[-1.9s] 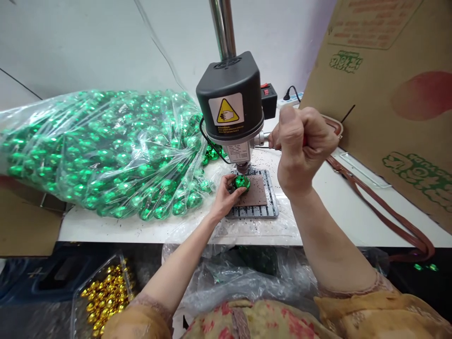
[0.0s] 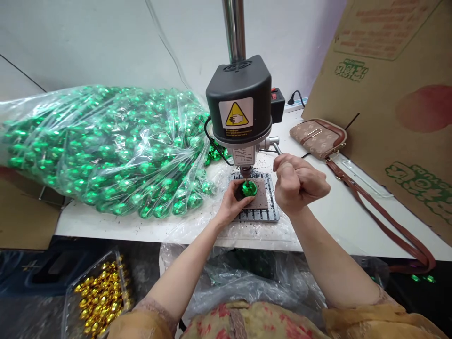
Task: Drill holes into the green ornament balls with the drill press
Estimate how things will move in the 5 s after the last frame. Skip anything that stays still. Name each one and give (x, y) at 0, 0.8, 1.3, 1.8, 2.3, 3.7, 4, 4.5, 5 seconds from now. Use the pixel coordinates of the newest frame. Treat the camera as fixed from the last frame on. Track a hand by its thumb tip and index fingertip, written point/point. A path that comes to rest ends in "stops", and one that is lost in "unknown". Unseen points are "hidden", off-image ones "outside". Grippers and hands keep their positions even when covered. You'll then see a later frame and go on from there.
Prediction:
green ornament ball: (249, 188) (235, 256) hidden hidden hidden hidden hidden hidden hidden
green ornament ball: (210, 188) (210, 188) (210, 188) (213, 176) (211, 171) (248, 186) stops
drill press feed lever: (279, 153) (278, 142) (278, 142) (278, 143) (280, 142) (280, 142) (280, 142) (278, 147) (278, 148)
left hand: (256, 195)/(245, 182) (232, 239)/(241, 229) (205, 187)/(208, 187) (214, 182)/(213, 173) (204, 165)/(208, 165) (252, 193)/(244, 181) stops
right hand: (282, 166)/(293, 187) (295, 103)/(300, 142) (297, 109)/(293, 148) (295, 112)/(295, 152) (295, 120)/(294, 156) (297, 123)/(295, 159) (295, 120)/(294, 157) (292, 139)/(299, 170) (287, 151)/(297, 177)

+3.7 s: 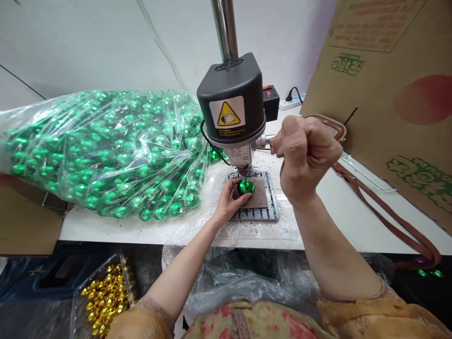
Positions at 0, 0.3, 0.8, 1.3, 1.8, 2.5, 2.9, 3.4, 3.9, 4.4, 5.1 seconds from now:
green ornament ball: (246, 186) (246, 188) (245, 187) (245, 187) (244, 187) (244, 229) hidden hidden hidden hidden hidden
green ornament ball: hidden hidden hidden hidden hidden hidden hidden hidden (217, 181) (239, 185) (248, 188)
left hand: (251, 193)/(244, 181) (254, 195)/(245, 182) (253, 195)/(246, 181) (253, 195)/(245, 182) (253, 195)/(245, 181) (256, 239)/(257, 224) (215, 203)/(226, 201) unknown
right hand: (288, 122)/(290, 158) (286, 119)/(289, 156) (285, 139)/(295, 169) (281, 151)/(294, 177) (280, 160)/(292, 183) (285, 95)/(297, 137) (289, 99)/(294, 140) (284, 105)/(292, 145) (287, 105)/(290, 143) (287, 107)/(293, 144) (288, 108)/(294, 146)

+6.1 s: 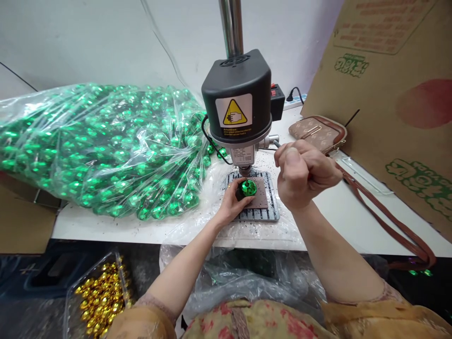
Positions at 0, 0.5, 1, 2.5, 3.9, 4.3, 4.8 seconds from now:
green ornament ball: hidden hidden hidden (212, 157) (241, 185) (241, 185) (247, 188)
drill press feed lever: (279, 149) (279, 150) (278, 146) (277, 138) (286, 138) stops
left hand: (255, 195)/(247, 179) (255, 195)/(247, 179) (255, 195)/(246, 179) (222, 160)/(217, 151) (246, 192)/(243, 177) (245, 191)/(241, 175) (254, 195)/(245, 180)
right hand: (288, 150)/(298, 178) (285, 158)/(295, 182) (288, 141)/(296, 173) (294, 113)/(295, 152) (293, 119)/(292, 154) (291, 123)/(292, 155) (294, 120)/(295, 158)

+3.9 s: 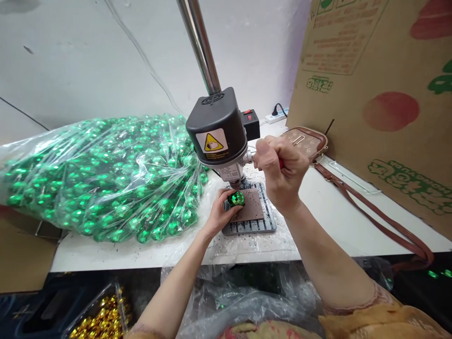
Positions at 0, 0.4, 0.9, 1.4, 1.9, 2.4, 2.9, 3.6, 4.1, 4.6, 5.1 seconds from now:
green ornament ball: (237, 199) (237, 198) (243, 200) (243, 200) (244, 201) (244, 201) (244, 200) (243, 276) hidden hidden hidden
drill press feed lever: (257, 158) (257, 159) (256, 160) (257, 162) (255, 164) (256, 167) (253, 162) (248, 159) stops
left hand: (242, 205)/(238, 190) (241, 203)/(236, 189) (250, 207)/(241, 193) (250, 208)/(241, 193) (250, 209)/(242, 194) (250, 208)/(242, 194) (250, 208)/(242, 194) (242, 290)/(248, 278) (192, 214)/(175, 202) (172, 220)/(180, 207) (208, 201)/(219, 188)
right hand: (258, 145)/(266, 170) (257, 148)/(267, 171) (259, 146)/(269, 173) (259, 157)/(273, 184) (265, 168)/(278, 189) (263, 175)/(280, 195) (261, 142)/(273, 172) (261, 131)/(268, 157) (262, 135)/(276, 164) (264, 138)/(278, 166) (258, 142)/(272, 169)

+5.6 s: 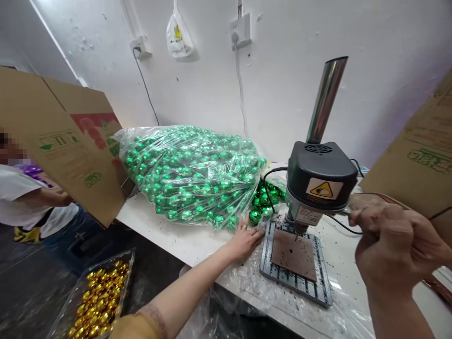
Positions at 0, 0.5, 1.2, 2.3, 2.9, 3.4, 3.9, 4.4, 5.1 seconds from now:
green ornament ball: (254, 218) (257, 210) (283, 239) (291, 235) (292, 238) (296, 242) stops
drill press feed lever: (352, 211) (355, 212) (360, 216) (371, 215) (374, 214) (373, 209) (360, 216) (356, 218) (354, 221)
left hand: (260, 241)/(267, 234) (255, 219)/(260, 207) (287, 237)/(279, 228) (294, 246)/(288, 227) (296, 251)/(287, 230) (302, 253)/(291, 232) (302, 254)/(293, 234) stops
right hand: (377, 207)/(376, 233) (382, 208)/(378, 234) (390, 206)/(382, 235) (389, 209)/(381, 238) (389, 194)/(382, 228) (395, 175)/(388, 209) (382, 216)/(379, 249) (373, 227)/(383, 261) (363, 236)/(381, 270)

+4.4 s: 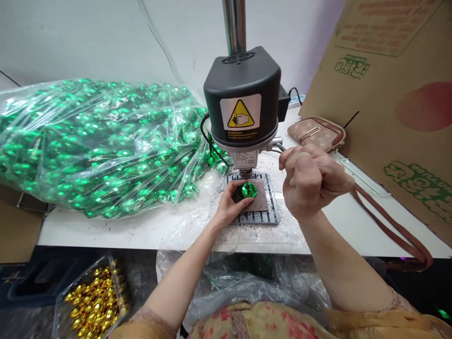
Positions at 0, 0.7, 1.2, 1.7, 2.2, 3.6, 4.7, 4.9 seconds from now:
green ornament ball: (248, 190) (249, 189) (245, 231) hidden hidden hidden hidden hidden
green ornament ball: hidden hidden hidden hidden (215, 156) (240, 187) (246, 190) (248, 189)
drill press feed lever: (283, 150) (283, 154) (284, 146) (282, 145) (282, 146) (294, 145) (289, 146) (288, 148)
left hand: (253, 198)/(245, 183) (254, 199)/(246, 184) (253, 238)/(252, 224) (213, 198)/(221, 193) (220, 160)/(219, 148) (247, 193)/(241, 178) (254, 195)/(245, 183) (255, 195)/(246, 183)
right hand: (297, 156)/(307, 186) (290, 168)/(306, 193) (309, 113)/(316, 158) (313, 117)/(309, 160) (307, 123)/(306, 160) (309, 124)/(300, 162) (304, 129)/(300, 167) (301, 141)/(305, 174)

